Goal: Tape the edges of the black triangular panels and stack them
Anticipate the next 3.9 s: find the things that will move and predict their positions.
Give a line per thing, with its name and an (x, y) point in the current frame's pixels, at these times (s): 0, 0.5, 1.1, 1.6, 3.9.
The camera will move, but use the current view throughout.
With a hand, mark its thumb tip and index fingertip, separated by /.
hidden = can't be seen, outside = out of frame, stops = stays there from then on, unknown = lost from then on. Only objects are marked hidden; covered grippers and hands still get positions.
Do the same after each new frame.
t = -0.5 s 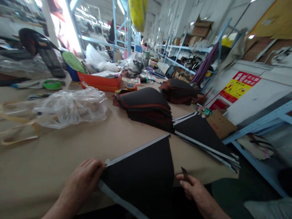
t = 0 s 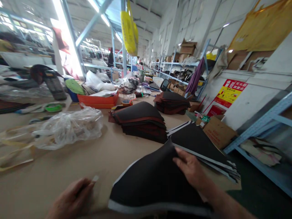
black triangular panel: (155, 182) (187, 136) stops
black triangular panel: (139, 111) (139, 111) (136, 112) (139, 140) (142, 156)
yellow-handled blade: hidden hidden hidden (152, 164) (184, 157)
long beige tape strip: (95, 179) (97, 180) (97, 181) (92, 178) (134, 186)
left hand: (95, 187)/(92, 189) (95, 187)/(93, 188) (94, 186)/(92, 191) (91, 183)/(88, 192) unknown

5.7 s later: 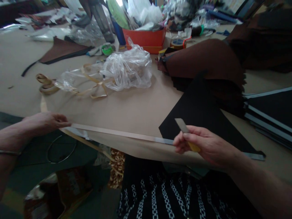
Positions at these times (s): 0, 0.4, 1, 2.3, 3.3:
black triangular panel: (205, 119) (205, 119) (205, 119) (196, 119) (194, 154)
yellow-handled blade: (188, 135) (180, 130) (173, 151) (244, 130) hidden
long beige tape strip: (116, 133) (123, 133) (108, 131) (117, 135) (126, 133)
right hand: (182, 134)/(180, 140) (174, 130)/(170, 134) (170, 147)/(166, 144) (239, 135)/(233, 134) (243, 205)/(235, 203)

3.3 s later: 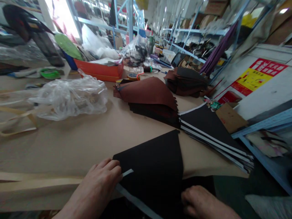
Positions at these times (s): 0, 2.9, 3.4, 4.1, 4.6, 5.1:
black triangular panel: (154, 173) (156, 166) stops
long beige tape strip: (59, 179) (27, 216) (43, 203) (72, 180) outside outside
right hand: (192, 209)/(188, 211) (179, 132)/(180, 132) unknown

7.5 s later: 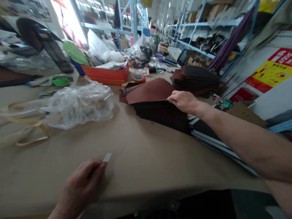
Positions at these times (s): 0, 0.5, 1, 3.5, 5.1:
black triangular panel with brown back: (151, 91) (153, 118) (157, 147) (153, 143) (153, 143)
yellow-handled blade: (170, 99) (151, 108) (130, 118) hidden (190, 138)
long beige tape strip: (106, 159) (99, 166) (95, 179) (161, 166) outside
left hand: (105, 168)/(104, 169) (98, 171)/(96, 176) (93, 185)/(92, 191) (144, 174)/(138, 188) unknown

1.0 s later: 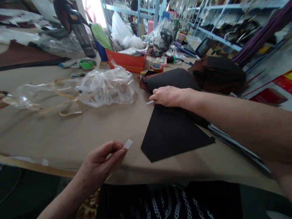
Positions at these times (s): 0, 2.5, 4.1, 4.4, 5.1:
yellow-handled blade: (151, 102) hidden (206, 130) (205, 130) (150, 154)
long beige tape strip: (125, 148) (177, 149) (96, 179) (93, 180) (102, 173)
left hand: (124, 152)/(123, 156) (162, 153)/(155, 164) unknown
right hand: (152, 98)/(155, 96) (214, 136)/(215, 139) (200, 135)/(200, 134) (199, 134)/(199, 134) (152, 157)/(151, 154)

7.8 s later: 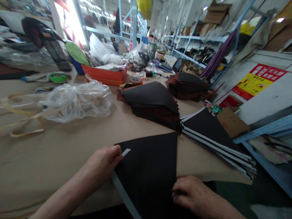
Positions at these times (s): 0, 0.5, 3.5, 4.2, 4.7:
yellow-handled blade: (168, 146) (165, 158) hidden hidden (143, 144)
long beige tape strip: (125, 153) (68, 179) (96, 152) (81, 152) (67, 152)
left hand: (123, 155)/(117, 162) (145, 166)/(142, 169) (74, 152)/(65, 161) unknown
right hand: (178, 202)/(175, 205) (161, 165)/(159, 163) unknown

